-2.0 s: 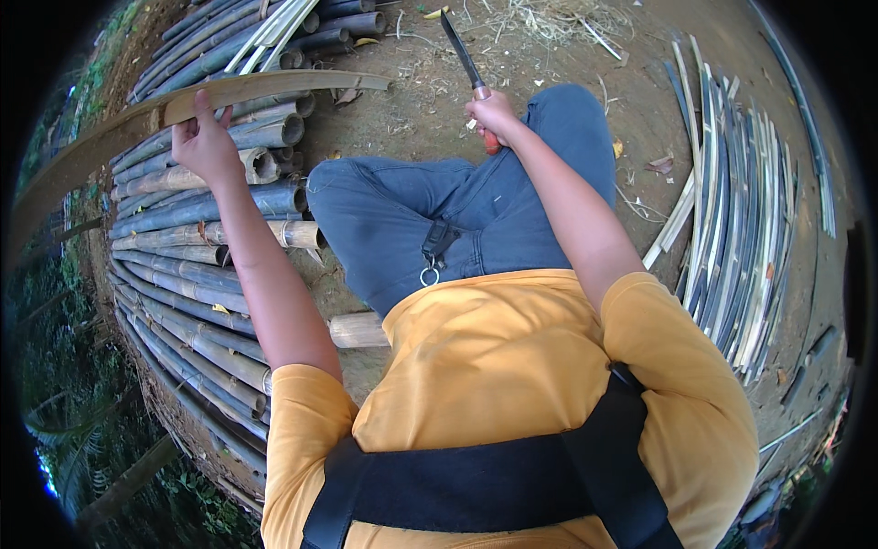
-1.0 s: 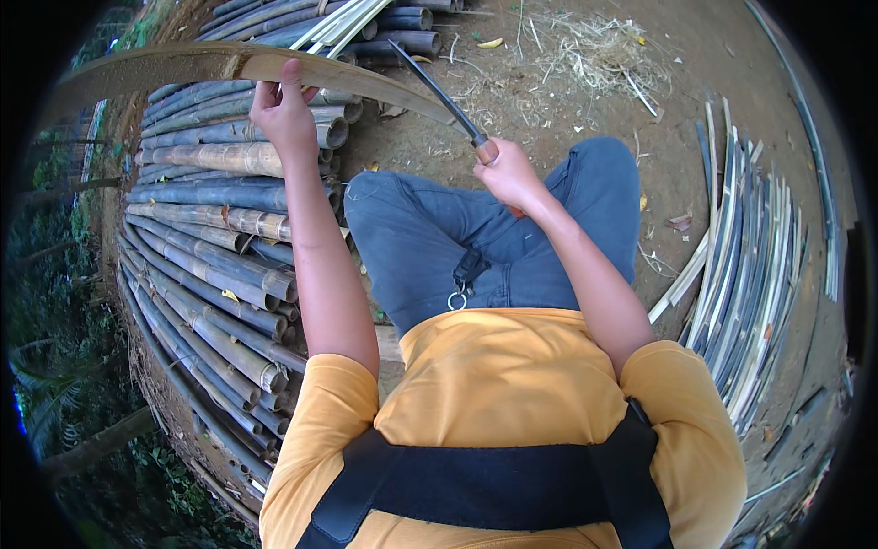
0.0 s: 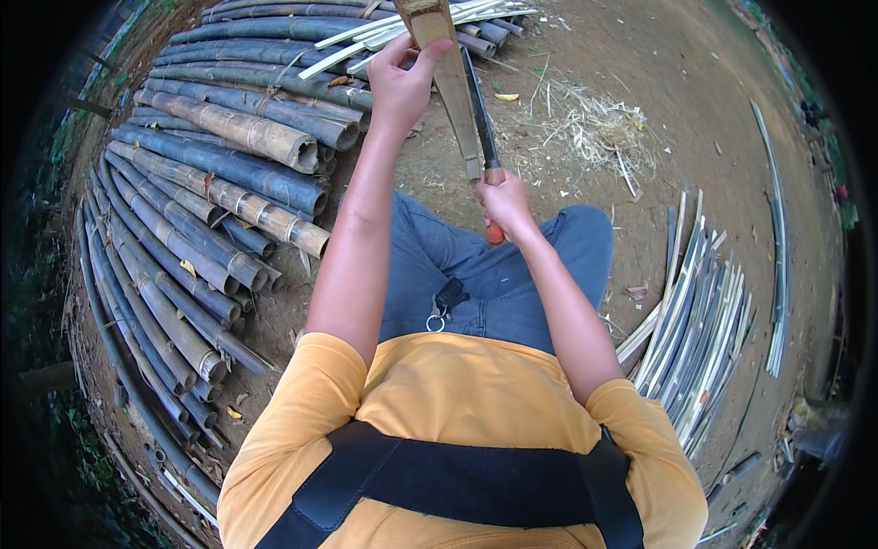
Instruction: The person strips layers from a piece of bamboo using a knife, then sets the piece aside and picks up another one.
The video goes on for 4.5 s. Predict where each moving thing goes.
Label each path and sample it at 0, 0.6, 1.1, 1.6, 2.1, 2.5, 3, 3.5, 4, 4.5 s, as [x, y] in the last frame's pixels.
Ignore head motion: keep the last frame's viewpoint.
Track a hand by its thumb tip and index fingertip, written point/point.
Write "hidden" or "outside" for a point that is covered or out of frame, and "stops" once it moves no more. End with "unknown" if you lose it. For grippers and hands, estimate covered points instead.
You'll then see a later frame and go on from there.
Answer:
long flat bamboo strip: [435, 33] [453, 37] [434, 40] [443, 43] [465, 46] [481, 47] [441, 42] [444, 46] [457, 49] [458, 51]
knife with orange handle: [487, 141] [490, 142] [486, 144] [493, 165] [493, 167] [498, 159] [486, 147] [487, 144] [494, 163] [494, 181]
left hand: [447, 43]/[440, 40] [465, 44]/[457, 39] [444, 35]/[436, 32] [438, 36]/[436, 36] [470, 33]/[468, 33] [491, 42]/[488, 36] [443, 28]/[442, 29] [436, 28]/[433, 27] [457, 29]/[457, 23] [454, 34]/[454, 30]
right hand: [478, 190]/[483, 188] [476, 181]/[479, 180] [478, 185]/[482, 184] [488, 200]/[491, 199] [484, 201]/[488, 198] [483, 198]/[486, 196] [481, 187]/[484, 185] [484, 184]/[485, 184] [487, 195]/[489, 193] [488, 211]/[489, 211]

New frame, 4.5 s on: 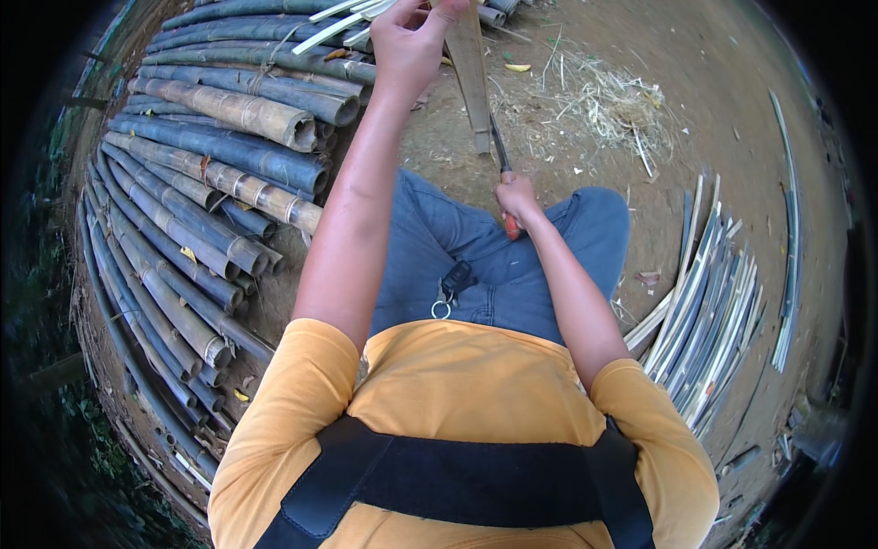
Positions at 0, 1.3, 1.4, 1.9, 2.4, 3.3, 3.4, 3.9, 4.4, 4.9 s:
long flat bamboo strip: [461, 22] outside outside outside [324, 14] [323, 14] [326, 16] [303, 28] [294, 31] [309, 19]
knife with orange handle: [502, 158] [502, 158] [509, 162] [506, 163] [505, 164] [476, 153] [476, 154] [471, 151] [464, 149] [476, 148]
left hand: [455, 3]/outside [393, 9]/[390, 14] [389, 8]/[384, 14] [382, 6]/outside [374, 15]/[345, 12] [378, 11]/[322, 6] [385, 12]/[323, 6] [357, 11]/[274, 47] [352, 15]/[271, 51] [369, 6]/[284, 38]
right hand: [497, 189]/[498, 189] [490, 197]/[494, 197] [493, 197]/[498, 197] [492, 197]/[496, 197] [490, 195]/[493, 196] [475, 190]/[481, 189] [475, 189]/[480, 188] [476, 181]/[476, 182] [471, 177]/[471, 178] [479, 180]/[480, 181]

